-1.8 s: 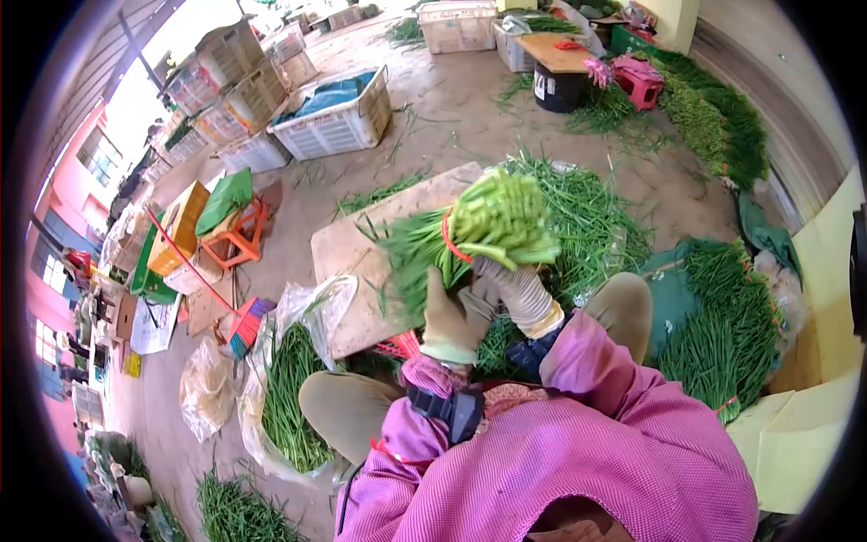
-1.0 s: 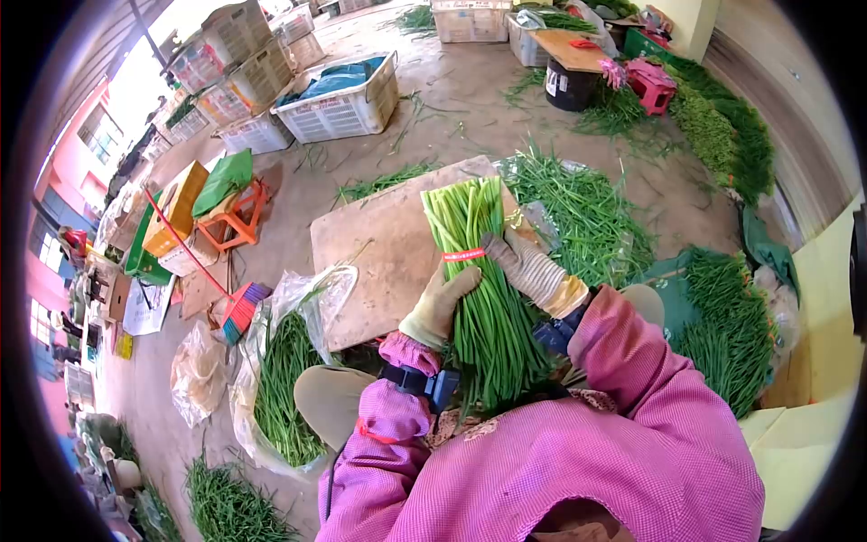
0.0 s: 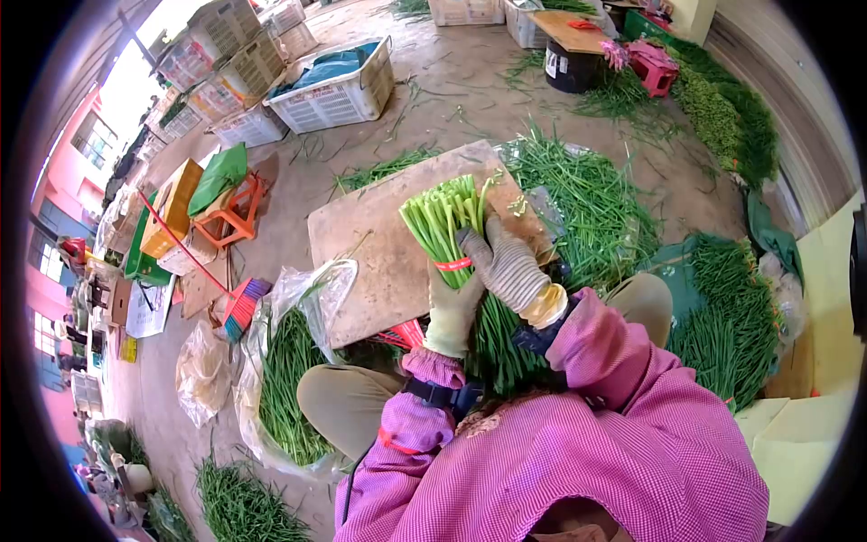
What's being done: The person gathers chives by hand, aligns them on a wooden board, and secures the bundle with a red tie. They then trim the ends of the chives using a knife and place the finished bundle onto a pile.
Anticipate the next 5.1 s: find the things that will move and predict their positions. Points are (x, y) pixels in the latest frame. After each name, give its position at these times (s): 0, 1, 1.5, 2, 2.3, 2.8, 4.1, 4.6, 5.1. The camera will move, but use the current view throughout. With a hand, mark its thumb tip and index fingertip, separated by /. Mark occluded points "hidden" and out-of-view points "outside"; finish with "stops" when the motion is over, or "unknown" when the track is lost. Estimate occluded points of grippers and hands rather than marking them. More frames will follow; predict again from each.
chive bundle with red tie: (471, 282) (478, 297) (466, 292) (422, 268) (348, 160) (419, 272) (407, 283) (403, 285) (395, 282)
left hand: (483, 259)/(458, 235) (482, 272)/(465, 255) (442, 270)/(466, 258) (374, 225)/(404, 212) (382, 169)/(339, 115) (475, 285)/(468, 239) (481, 263)/(465, 235) (480, 262)/(462, 243) (468, 230)/(438, 205)
right hand: (461, 231)/(489, 198) (539, 119)/(556, 100) (526, 133)/(533, 136) (484, 246)/(491, 213) (496, 235)/(485, 231) (501, 255)/(483, 271) (476, 261)/(469, 258) (470, 246)/(467, 243) (457, 204)/(461, 199)

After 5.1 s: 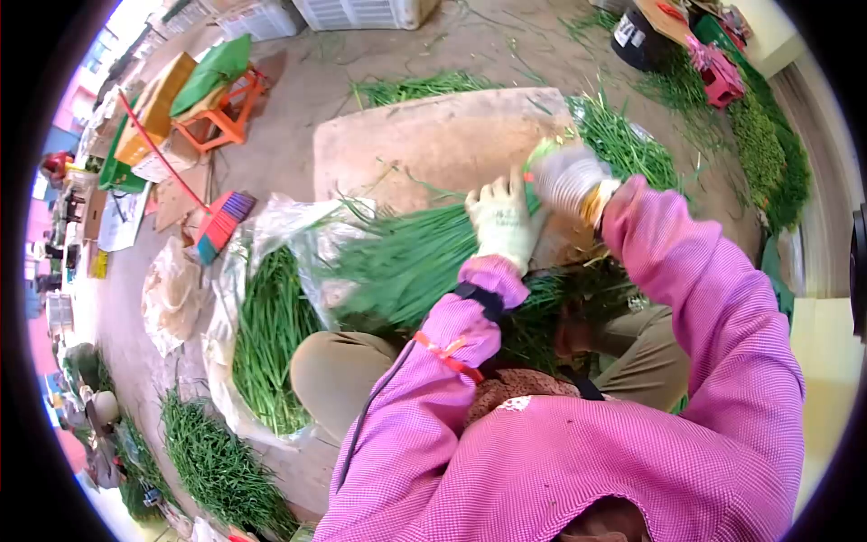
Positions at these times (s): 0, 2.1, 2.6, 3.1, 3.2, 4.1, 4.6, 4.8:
chive bundle with red tie: (433, 247) (587, 319) (667, 340) (634, 339) (638, 344) (631, 306) (694, 373) (823, 331)
left hand: (545, 205)/(515, 162) (571, 325)/(581, 250) (588, 325)/(587, 292) (654, 335)/(609, 230) (654, 330)/(612, 231) (609, 326)/(594, 262) (711, 351)/(674, 234) (845, 339)/(834, 203)
right hand: (539, 168)/(544, 162) (584, 374)/(604, 277) (728, 292)/(723, 198) (722, 278)/(674, 218) (735, 286)/(694, 217) unknown

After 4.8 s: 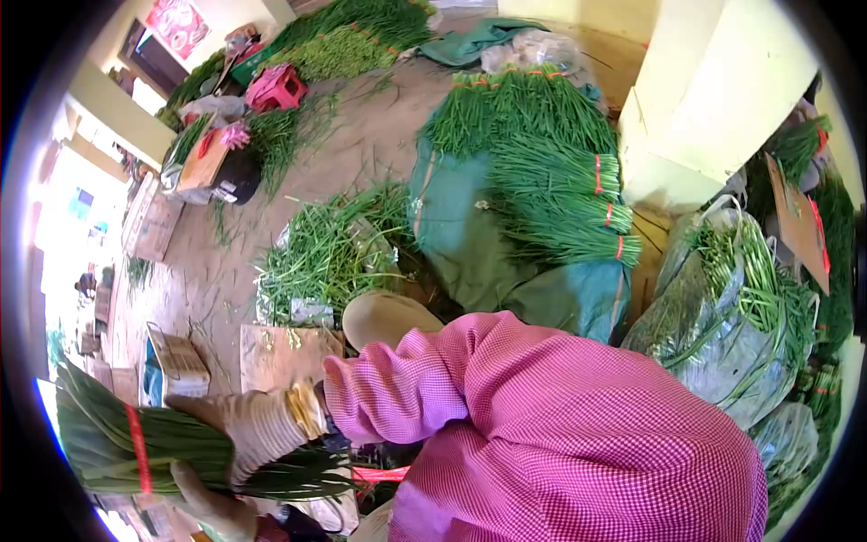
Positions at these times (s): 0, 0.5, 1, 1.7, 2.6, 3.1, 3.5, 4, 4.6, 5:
chive bundle with red tie: (183, 450) (343, 172) (544, 147) (490, 160) stops
left hand: (169, 460)/(152, 434) (356, 195)/(266, 70) (271, 350)/(217, 314) (300, 477)/(274, 470) outside outside outside outside outside outside
right hand: (244, 477)/(188, 394) (344, 196)/(330, 143) (583, 149)/(571, 154) (386, 228)/(388, 224) (259, 291)/(243, 298) (259, 501)/(257, 493) outside outside outside outside

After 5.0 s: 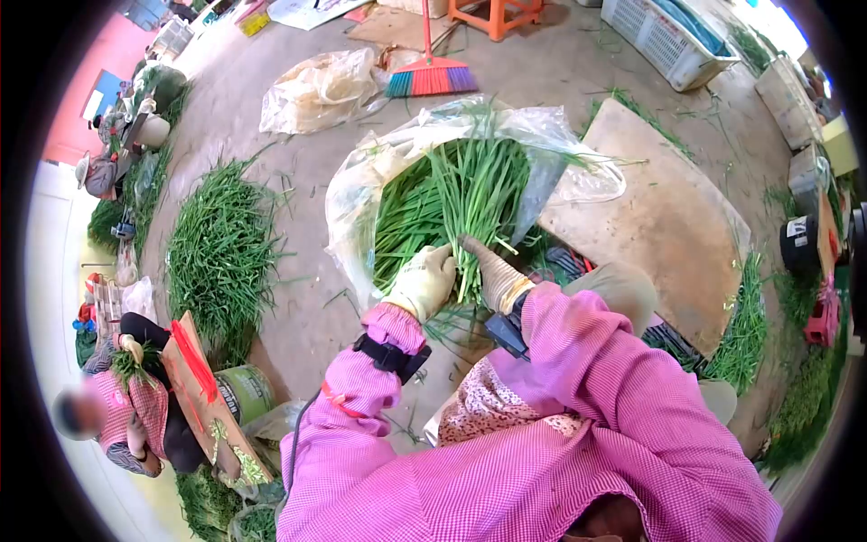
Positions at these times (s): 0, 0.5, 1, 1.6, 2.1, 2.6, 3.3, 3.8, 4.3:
bunch of loose chives: (474, 210) (417, 215) (652, 196) (764, 338) (810, 300) (810, 324) (698, 344) (675, 332) (668, 328)
left hand: (451, 252)/(450, 249) (455, 281)/(477, 278) (656, 323)/(664, 304) (723, 400)/(731, 378) (752, 337)/(767, 292) (746, 346)/(727, 372) (677, 368)/(669, 385) (648, 370)/(647, 375) (639, 357)/(640, 362)
right hand: (464, 230)/(450, 246) (459, 321)/(490, 273) (659, 411)/(692, 341) (829, 329)/(812, 309) (813, 325)/(809, 316) (837, 318)/(841, 310) (668, 432)/(663, 409) (714, 341)/(717, 331) (737, 344)/(738, 344)

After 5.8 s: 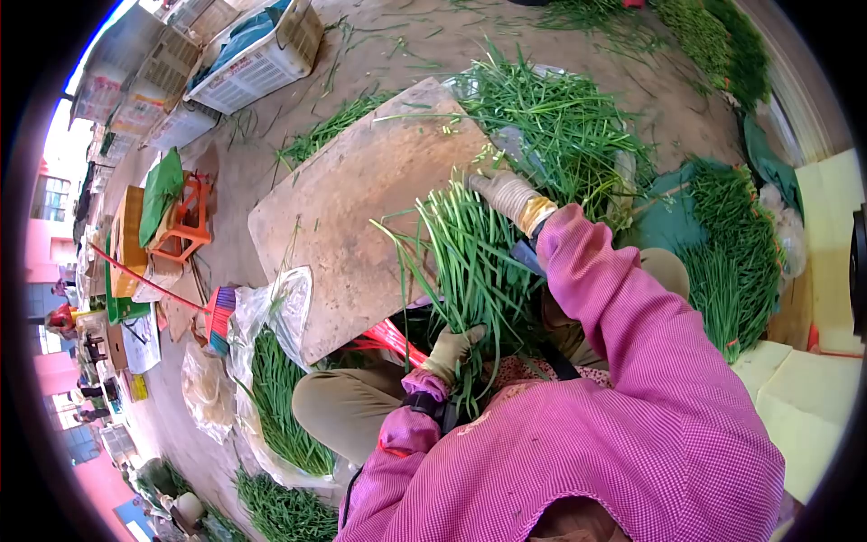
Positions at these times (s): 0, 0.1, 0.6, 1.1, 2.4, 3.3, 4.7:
bunch of loose chives: (467, 264) (467, 266) (473, 268) (456, 272) (494, 278) (478, 260) (469, 261)
left hand: (481, 324)/(478, 314) (482, 325)/(480, 314) (475, 319)/(481, 315) (474, 318)/(478, 314) (452, 313)/(473, 315) (455, 299)/(473, 293) (418, 276)/(425, 276)
right hand: (469, 176)/(477, 173) (466, 172)/(475, 167) (466, 191)/(470, 182) (414, 199)/(433, 192) (505, 313)/(490, 310) (474, 169)/(472, 168) (467, 181)/(466, 176)

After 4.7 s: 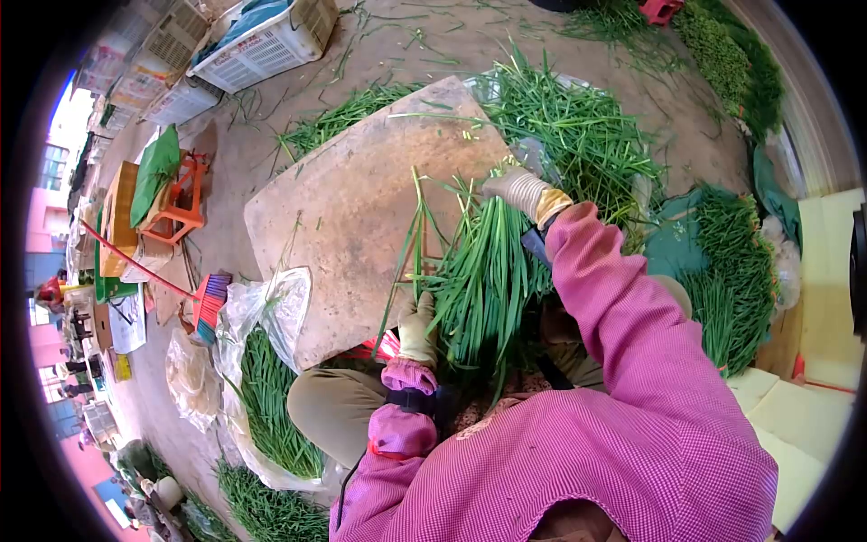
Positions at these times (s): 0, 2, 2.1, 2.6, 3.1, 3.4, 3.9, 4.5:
bunch of loose chives: (481, 278) (451, 318) (471, 313) (447, 324) (435, 341) (442, 334) (430, 331) (483, 358)
small bunch of loose chives: hidden (614, 231) (556, 238) (567, 217) (598, 203) (572, 194) (576, 201) (619, 229)
left hand: (426, 288)/(433, 288) (457, 285)/(425, 245) (449, 283)/(431, 246) (384, 288)/(412, 271) (389, 305)/(414, 297) (400, 301)/(429, 299) (399, 307)/(409, 289) (493, 354)/(500, 325)
right hand: (486, 194)/(484, 187) (459, 213)/(442, 197) (535, 139)/(540, 152) (583, 144)/(583, 158) (624, 109)/(620, 125) (583, 113)/(592, 120) (585, 123)/(590, 138) (451, 290)/(454, 263)

